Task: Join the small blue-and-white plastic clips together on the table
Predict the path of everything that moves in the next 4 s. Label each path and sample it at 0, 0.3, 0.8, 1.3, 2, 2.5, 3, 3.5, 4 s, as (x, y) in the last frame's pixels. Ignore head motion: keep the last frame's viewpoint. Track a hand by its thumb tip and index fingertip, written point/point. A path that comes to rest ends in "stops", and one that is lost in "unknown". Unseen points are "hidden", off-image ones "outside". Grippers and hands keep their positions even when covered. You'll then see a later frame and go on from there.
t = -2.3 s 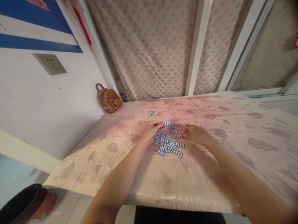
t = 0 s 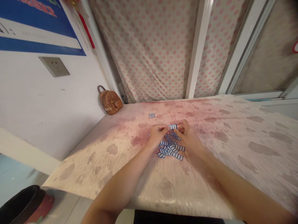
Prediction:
stack of blue-and-white clips: (173, 127) (173, 127) (167, 124) (167, 125) (174, 130) (173, 129) (173, 127) (166, 124) (166, 125)
blue-and-white striped clip: hidden hidden (177, 139) (174, 130) hidden hidden hidden hidden hidden
left hand: (171, 126)/(172, 130) (170, 127)/(171, 129) (165, 124)/(166, 126) (164, 125)/(165, 127) (173, 129)/(173, 132) (174, 130)/(174, 132) (171, 127)/(171, 130) (165, 124)/(165, 127) (164, 125)/(165, 127)
right hand: (175, 130)/(174, 125) (175, 131)/(170, 125) (178, 139)/(182, 139) (179, 131)/(175, 130) (177, 129)/(178, 132) (177, 129)/(177, 131) (174, 131)/(171, 127) (177, 134)/(178, 135) (177, 134)/(176, 134)

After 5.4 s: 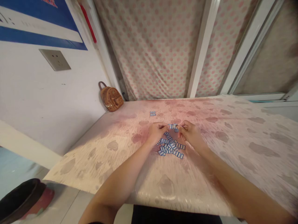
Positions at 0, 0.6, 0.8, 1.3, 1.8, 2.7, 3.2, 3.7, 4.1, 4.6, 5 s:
stack of blue-and-white clips: (172, 126) (174, 127) (174, 126) (171, 125) (168, 123) (172, 126) (173, 126) (173, 126) (167, 122) stops
blue-and-white striped clip: hidden hidden hidden hidden hidden hidden hidden hidden (175, 138) (173, 136) (176, 129)
right hand: (177, 126)/(180, 129) (175, 127)/(178, 132) (174, 128)/(176, 123) (177, 127)/(175, 122) (178, 130)/(175, 125) (177, 126)/(179, 129) (176, 127)/(178, 129) (177, 126)/(179, 130) (176, 137)/(179, 139) (178, 136)/(177, 139) (181, 129)/(180, 132)

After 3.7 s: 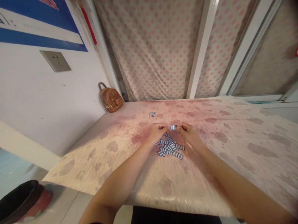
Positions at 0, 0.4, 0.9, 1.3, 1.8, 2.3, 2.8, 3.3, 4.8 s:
stack of blue-and-white clips: (173, 127) (166, 123) (166, 123) (167, 124) (172, 126) (174, 126) (173, 126) (173, 126) hidden
blue-and-white striped clip: hidden (175, 139) (172, 137) (176, 130) (176, 127) hidden hidden hidden hidden
left hand: (169, 127)/(172, 129) (164, 124)/(165, 126) (164, 124)/(165, 126) (164, 125)/(166, 126) (169, 127)/(171, 129) (172, 127)/(172, 128) stops
right hand: (177, 127)/(179, 131) (176, 138)/(178, 140) (178, 137)/(177, 140) (181, 130)/(180, 132) (179, 127)/(180, 130) (178, 128)/(179, 130) (176, 131)/(173, 121) (176, 129)/(174, 125) (178, 127)/(176, 131)

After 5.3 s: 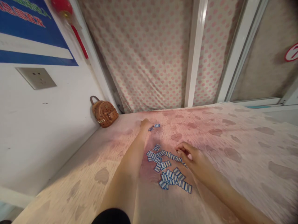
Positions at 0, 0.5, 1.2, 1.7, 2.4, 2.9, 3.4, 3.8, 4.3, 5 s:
stack of blue-and-white clips: hidden hidden (164, 152) (172, 150) (164, 145) (166, 146) (172, 148) stops
blue-and-white striped clip: (186, 164) (186, 164) (186, 164) (186, 164) (185, 162) (182, 155) (177, 146) hidden hidden hidden
left hand: (154, 126)/(150, 124) (152, 130)/(152, 131) (174, 153)/(173, 146) (176, 153)/(174, 155) (160, 143)/(161, 144) (162, 146)/(164, 146) (170, 148)/(170, 148) (172, 148)/(172, 148) stops
right hand: (179, 150)/(177, 154) (188, 145)/(187, 147) (182, 153)/(179, 151) (177, 151)/(176, 151) (184, 157)/(186, 157) (182, 151)/(181, 152) (179, 148)/(182, 148) (178, 148)/(181, 150) stops

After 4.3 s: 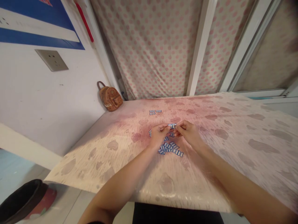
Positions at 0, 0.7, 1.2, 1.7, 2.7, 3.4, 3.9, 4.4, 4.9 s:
stack of blue-and-white clips: (172, 126) (172, 127) (172, 127) (171, 126) (171, 125) (167, 122) (164, 122) (164, 122) (169, 126)
blue-and-white striped clip: hidden hidden hidden (171, 135) (171, 135) (171, 134) (169, 134) (169, 135) (172, 126)
left hand: (172, 127)/(171, 127) (172, 126)/(171, 127) (171, 126)/(170, 127) (169, 124)/(168, 126) (169, 125)/(169, 126) (165, 123)/(165, 124) (163, 121)/(162, 123) (162, 122)/(162, 123) (166, 125)/(166, 127)
right hand: (174, 126)/(177, 128) (175, 126)/(177, 127) (175, 126)/(177, 130) (173, 130)/(170, 124) (173, 127)/(173, 130) (174, 131)/(173, 132) (173, 135)/(171, 132) (173, 135)/(170, 133) (175, 128)/(173, 130)

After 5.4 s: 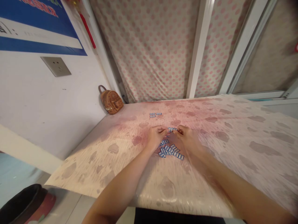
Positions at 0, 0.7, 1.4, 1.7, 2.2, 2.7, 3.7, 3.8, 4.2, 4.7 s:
blue-and-white striped clip: hidden hidden hidden (171, 149) (173, 136) (175, 129) hidden hidden hidden hidden
left hand: (171, 130)/(170, 131) (171, 130)/(171, 132) (165, 126)/(164, 128) (165, 126)/(165, 128) (165, 127)/(166, 129) (168, 128)/(169, 130) stops
right hand: (174, 131)/(177, 135) (174, 131)/(177, 135) (174, 146)/(172, 142) (175, 147)/(175, 145) (174, 134)/(173, 134) (176, 130)/(178, 132) (175, 130)/(177, 133) (175, 131)/(176, 130) (175, 132)/(170, 127) (174, 132)/(168, 126)

